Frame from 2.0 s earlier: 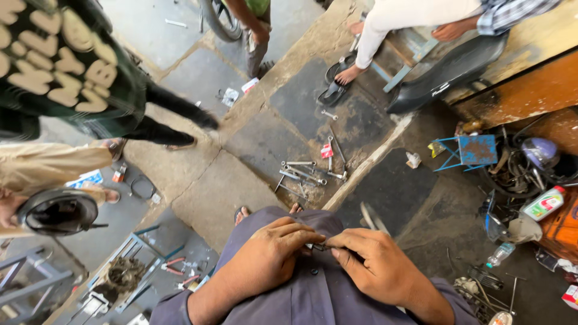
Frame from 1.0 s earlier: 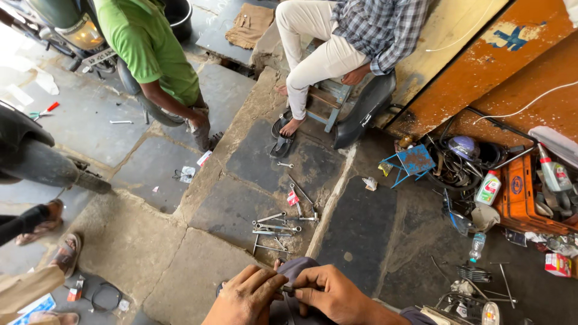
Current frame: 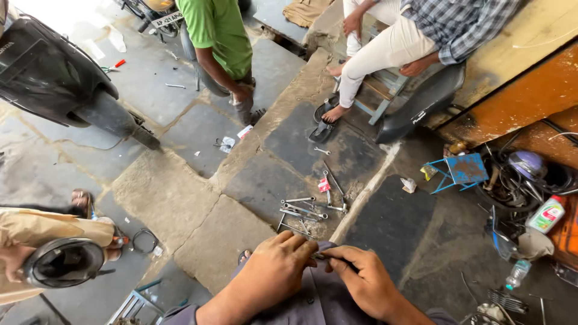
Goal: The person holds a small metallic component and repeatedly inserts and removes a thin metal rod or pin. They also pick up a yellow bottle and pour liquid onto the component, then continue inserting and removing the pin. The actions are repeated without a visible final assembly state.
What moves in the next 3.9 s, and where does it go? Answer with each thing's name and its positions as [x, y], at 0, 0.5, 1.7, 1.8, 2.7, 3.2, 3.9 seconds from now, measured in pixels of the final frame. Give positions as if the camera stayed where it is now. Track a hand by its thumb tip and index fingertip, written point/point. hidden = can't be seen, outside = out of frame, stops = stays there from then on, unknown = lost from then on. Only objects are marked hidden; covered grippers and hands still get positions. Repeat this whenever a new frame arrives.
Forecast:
small metal component: [318, 256] [322, 269] [327, 257] [322, 260] [318, 272] [274, 262] [184, 272]
left hand: [306, 264]/[313, 249] [308, 278]/[320, 257] [305, 275]/[317, 252] [307, 275]/[314, 257] [303, 281]/[309, 271] [258, 271]/[274, 257] [170, 271]/[176, 260]
right hand: [330, 261]/[321, 252] [334, 275]/[326, 279] [346, 257]/[337, 259] [341, 257]/[333, 259] [339, 273]/[329, 274] [284, 269]/[283, 260] [195, 275]/[227, 209]

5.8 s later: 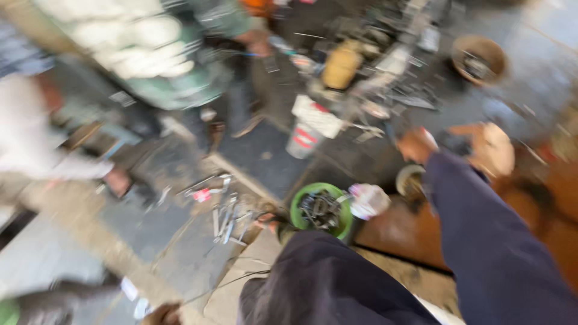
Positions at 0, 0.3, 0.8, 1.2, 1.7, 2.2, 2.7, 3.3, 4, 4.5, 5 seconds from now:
thin coiled metal wire: [246, 274] [215, 302] outside outside outside outside outside outside outside outside outside
left hand: [165, 303]/[165, 299] outside/[191, 322] outside outside outside outside outside outside outside outside outside
right hand: [387, 140]/[398, 145] [261, 234]/[256, 230] outside outside outside outside outside outside outside outside outside

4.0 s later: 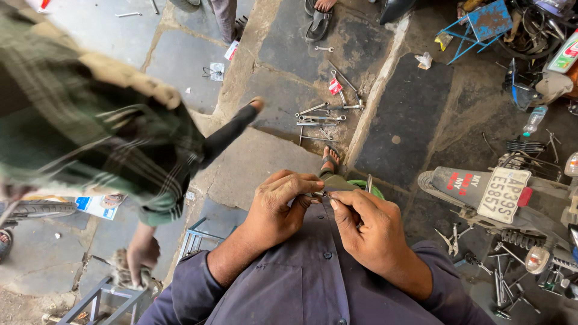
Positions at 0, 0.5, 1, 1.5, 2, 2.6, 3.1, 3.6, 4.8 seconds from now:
small metal component: [318, 193] [319, 199] [318, 200] [311, 206] [305, 212] [303, 208] [326, 207] [318, 205] [385, 125]
thin coiled metal wire: [368, 185] [376, 188] [361, 192] [375, 190] [386, 185] [369, 190] hidden hidden [470, 133]
left hand: [311, 196]/[318, 185] [302, 203]/[318, 191] [297, 206]/[317, 193] [300, 208]/[321, 194] [307, 223]/[311, 209] [308, 219]/[311, 207] [305, 216]/[327, 201] [313, 210]/[324, 193] [387, 116]/[383, 120]
right hand: [334, 201]/[334, 195] [332, 207]/[331, 200] [329, 206]/[326, 199] [335, 206]/[334, 201] [331, 221]/[322, 208] [330, 215]/[328, 209] [337, 207]/[331, 213] [328, 211]/[325, 215] [441, 153]/[436, 134]

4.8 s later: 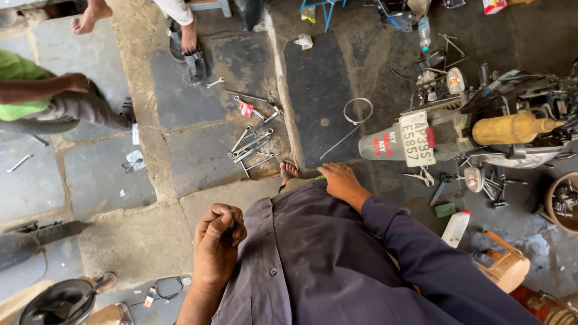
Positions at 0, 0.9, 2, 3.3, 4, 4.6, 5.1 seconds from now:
small metal component: [229, 226] [280, 108] [270, 103] [269, 97] [266, 91] [257, 102] [250, 109]
yellow squeeze bottle: [510, 129] [455, 73] [316, 17] [310, 25] [309, 18] [383, 47] [491, 113]
left hand: [226, 218]/[227, 220] [271, 104]/[284, 98] [264, 92]/[274, 91] [266, 84]/[276, 97] [255, 77]/[276, 85] [243, 113]/[243, 117] [262, 104]/[258, 104]
right hand: [323, 175]/[310, 160] [468, 69]/[449, 60] [315, 55]/[327, 17] [307, 66]/[317, 28] [308, 58]/[321, 17] [376, 45]/[368, 59] [483, 124]/[502, 111]

